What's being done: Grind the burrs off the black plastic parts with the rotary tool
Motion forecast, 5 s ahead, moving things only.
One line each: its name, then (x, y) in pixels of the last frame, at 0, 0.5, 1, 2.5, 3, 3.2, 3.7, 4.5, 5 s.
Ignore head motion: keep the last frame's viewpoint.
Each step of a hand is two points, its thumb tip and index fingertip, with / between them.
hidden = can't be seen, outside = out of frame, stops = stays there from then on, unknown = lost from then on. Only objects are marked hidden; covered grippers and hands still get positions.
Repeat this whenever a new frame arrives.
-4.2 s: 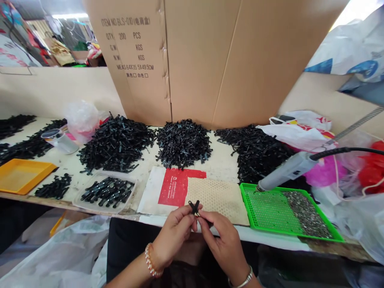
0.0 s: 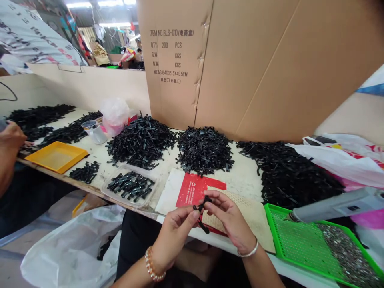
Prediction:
grey corded rotary tool: (336, 206) (336, 206) (336, 206) (336, 206) (336, 206) (336, 206) (346, 199) (326, 199) (325, 198)
black plastic cross-shaped part: (202, 210) (205, 214) (207, 215) (201, 207) (197, 207) (202, 211) (256, 217) (254, 221) (255, 220)
left hand: (200, 213)/(203, 216) (207, 216)/(208, 228) (209, 217)/(210, 233) (200, 209)/(192, 203) (199, 210)/(195, 208) (207, 214)/(203, 214) (265, 219)/(256, 216) (266, 224)/(255, 218) (266, 224)/(255, 218)
right hand: (207, 204)/(205, 195) (210, 201)/(208, 192) (210, 204)/(206, 194) (207, 203)/(210, 195) (202, 219)/(199, 209) (210, 226)/(210, 213) (299, 194)/(314, 184) (288, 192)/(285, 190) (287, 193)/(286, 190)

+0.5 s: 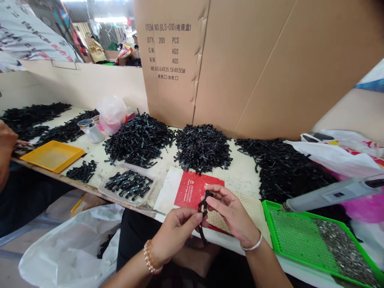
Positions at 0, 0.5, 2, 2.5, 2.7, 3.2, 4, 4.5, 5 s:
grey corded rotary tool: (330, 194) (330, 194) (330, 194) (330, 194) (330, 194) (343, 195) (323, 195) (322, 194) (327, 197)
black plastic cross-shaped part: (203, 211) (205, 213) (200, 205) (195, 204) (200, 209) (254, 214) (252, 217) stops
left hand: (205, 214)/(207, 226) (207, 215)/(209, 231) (198, 206)/(191, 201) (197, 208)/(193, 206) (205, 212)/(202, 212) (263, 216)/(255, 213) (264, 220)/(253, 215) (264, 220)/(254, 215) (265, 221)/(256, 218)
right hand: (209, 199)/(206, 189) (209, 201)/(205, 192) (206, 200)/(209, 193) (200, 216)/(198, 207) (209, 223)/(208, 211) (297, 191)/(312, 180) (286, 189)/(283, 187) (285, 189)/(284, 187) (290, 189)/(289, 187)

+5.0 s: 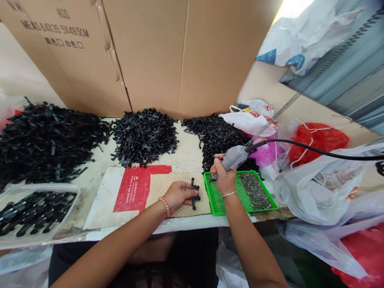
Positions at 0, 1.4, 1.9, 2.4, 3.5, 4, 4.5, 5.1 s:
grey corded rotary tool: (232, 160) (225, 165) (222, 165) (209, 161) (231, 159) (223, 171) (211, 190) (231, 187)
right hand: (217, 158)/(218, 156) (210, 160)/(211, 158) (206, 161)/(207, 159) (196, 164)/(197, 161) (218, 156)/(218, 156) unknown

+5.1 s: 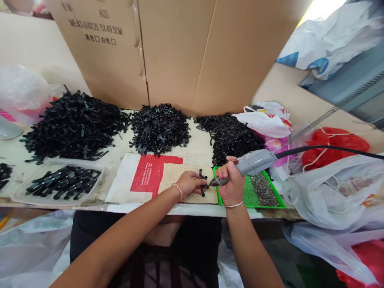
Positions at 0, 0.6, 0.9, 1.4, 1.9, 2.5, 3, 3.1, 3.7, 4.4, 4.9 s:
grey corded rotary tool: (249, 166) (247, 165) (244, 166) (243, 166) (246, 166) (243, 167) (236, 165) (235, 165) (252, 157) (244, 153) (242, 154)
right hand: (229, 162)/(229, 160) (226, 162)/(226, 160) (225, 163)/(225, 161) (223, 163)/(224, 160) (225, 163)/(226, 161) (223, 164)/(224, 161) (216, 167)/(215, 166) (214, 167)/(214, 166) (237, 153)/(237, 152) (228, 151)/(229, 150) (227, 151)/(228, 151)

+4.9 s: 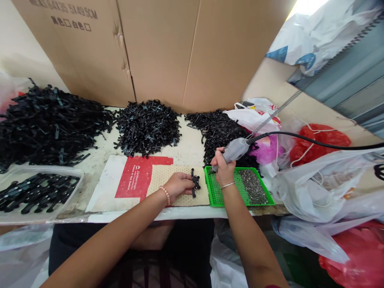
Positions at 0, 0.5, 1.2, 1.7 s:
right hand: (218, 151)/(219, 150) (217, 156)/(217, 154) (213, 156)/(213, 154) (209, 158)/(210, 155)

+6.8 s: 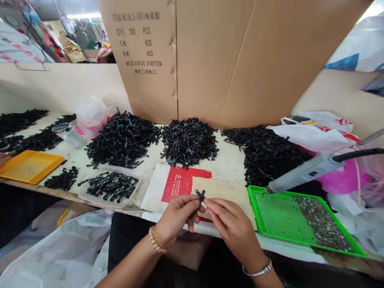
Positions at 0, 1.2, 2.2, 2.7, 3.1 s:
short black plastic piece: (200, 196) (160, 194) (190, 213) (189, 213) (189, 207)
long black plastic strip: (201, 198) (163, 199) (189, 223) (190, 225) (191, 217)
small black plastic clip: hidden (191, 165) (193, 206) (193, 212) (191, 205)
left hand: (203, 202)/(205, 204) (160, 194)/(165, 200) (188, 217)/(190, 224) (190, 222)/(190, 231) (192, 221)/(193, 225)
right hand: (214, 212)/(204, 201) (194, 165)/(191, 165) (197, 198)/(190, 201) (196, 208)/(194, 201) (195, 210)/(193, 195)

